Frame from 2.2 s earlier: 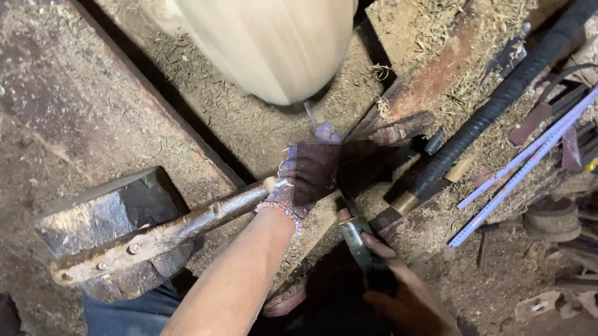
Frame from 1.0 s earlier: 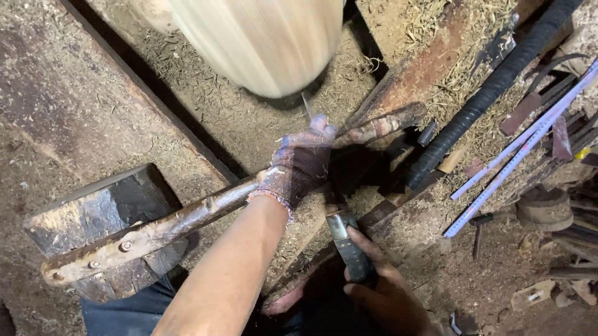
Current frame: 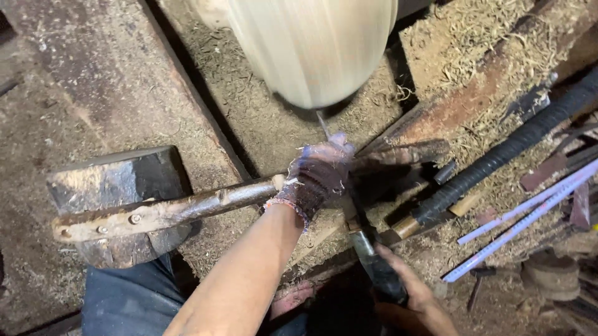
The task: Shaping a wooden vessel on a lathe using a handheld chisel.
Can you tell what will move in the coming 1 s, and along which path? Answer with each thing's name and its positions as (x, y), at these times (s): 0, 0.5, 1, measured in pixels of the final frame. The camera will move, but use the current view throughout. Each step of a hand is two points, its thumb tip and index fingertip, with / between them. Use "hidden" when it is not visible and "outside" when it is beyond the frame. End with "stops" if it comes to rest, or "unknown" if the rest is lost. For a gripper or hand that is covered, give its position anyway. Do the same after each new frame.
long chisel with black handle and silver ferrule: (356, 231) (368, 224) (351, 229)
left hand: (339, 158)/(345, 157) (321, 129)/(297, 129) (337, 159)/(340, 160)
right hand: (388, 273)/(378, 250) (388, 289)/(383, 240) (395, 267)/(375, 253)

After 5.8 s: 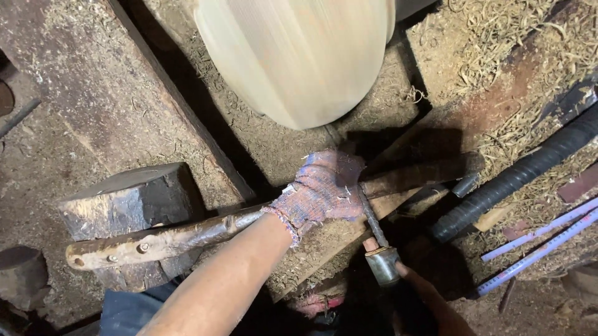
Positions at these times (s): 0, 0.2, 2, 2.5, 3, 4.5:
left hand: (347, 204)/(340, 190) (346, 203)/(346, 188) (349, 206)/(332, 194) (345, 204)/(337, 189) (354, 192)/(361, 173) (345, 83)/outside

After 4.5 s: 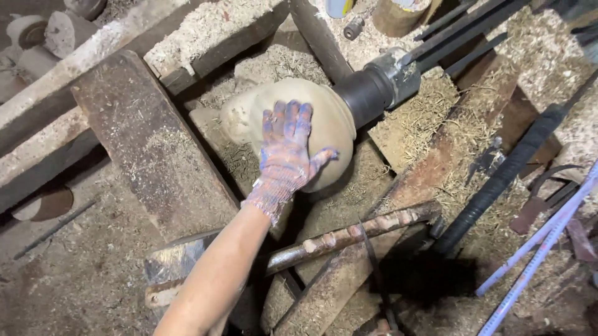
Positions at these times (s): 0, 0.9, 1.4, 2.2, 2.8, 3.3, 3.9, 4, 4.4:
long chisel with black handle and silver ferrule: hidden hidden (232, 329) (226, 282) (232, 259) (230, 255) (231, 260) (231, 257) (229, 255)
wooden tool rest bar on a block base: (276, 261) (201, 200) (189, 190) (194, 193) stops
left hand: (333, 155)/(307, 109) (195, 183)/(151, 165) (175, 168)/(131, 141) (250, 227)/(255, 224) (263, 190)/(227, 188) (240, 194)/(230, 189) (236, 196)/(227, 190) stops

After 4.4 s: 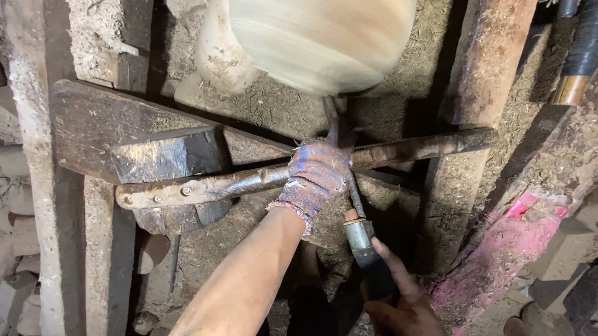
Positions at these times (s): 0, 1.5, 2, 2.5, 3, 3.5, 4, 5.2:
long chisel with black handle and silver ferrule: (356, 220) (355, 213) (354, 211) (351, 210) (351, 213) (348, 211) (345, 210) (358, 214)
left hand: (312, 153)/(297, 153) (314, 148)/(294, 151) (311, 144)/(296, 158) (312, 143)/(288, 146) (313, 146)/(294, 145) (337, 131)/(348, 113) (347, 132)/(321, 132) (351, 156)/(364, 141)
right hand: (365, 309)/(374, 243) (374, 298)/(375, 234) (374, 292)/(375, 230) (363, 294)/(370, 232) (357, 299)/(367, 237) (347, 298)/(359, 238) (341, 299)/(355, 236) (359, 303)/(368, 238)

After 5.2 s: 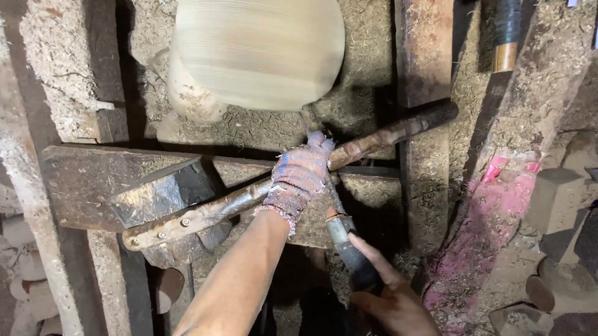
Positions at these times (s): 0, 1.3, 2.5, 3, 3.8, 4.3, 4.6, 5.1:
long chisel with black handle and silver ferrule: (336, 217) (334, 219) (339, 213) (346, 213) (343, 212) (337, 212) (346, 209) (351, 208)
left hand: (321, 166)/(331, 150) (315, 145)/(299, 147) (327, 132)/(308, 130) (330, 139)/(291, 142) (328, 139)/(309, 130) (320, 132)/(288, 139) (296, 151)/(281, 159) (319, 156)/(317, 147)
right hand: (351, 298)/(348, 238) (345, 297)/(347, 241) (351, 294)/(349, 234) (367, 289)/(358, 234) (359, 291)/(354, 233) (358, 292)/(354, 233) (379, 281)/(363, 225) (384, 276)/(369, 223)

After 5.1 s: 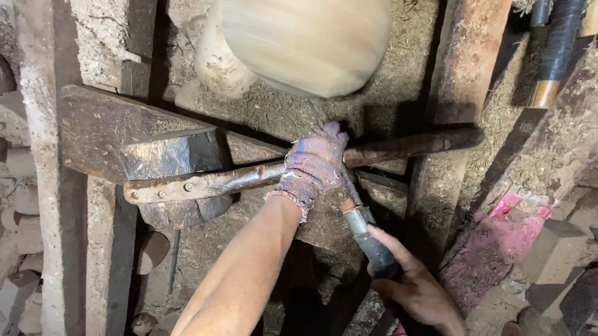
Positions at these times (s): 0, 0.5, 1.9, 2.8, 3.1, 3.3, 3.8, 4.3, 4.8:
long chisel with black handle and silver ferrule: (354, 209) (352, 207) (353, 210) (355, 209) (350, 209) (348, 209) (340, 207) (341, 205) (352, 210)
left hand: (335, 150)/(335, 141) (345, 122)/(308, 135) (342, 127)/(323, 126) (330, 161)/(334, 151) (329, 167)/(330, 170) (328, 164)/(321, 164) (332, 140)/(329, 132) (343, 136)/(326, 131) (331, 163)/(338, 159)
right hand: (372, 284)/(369, 229) (359, 288)/(365, 232) (357, 291)/(363, 233) (373, 287)/(370, 230) (362, 288)/(367, 232) (354, 289)/(360, 231) (336, 286)/(348, 233) (338, 289)/(349, 232) (363, 286)/(368, 230)

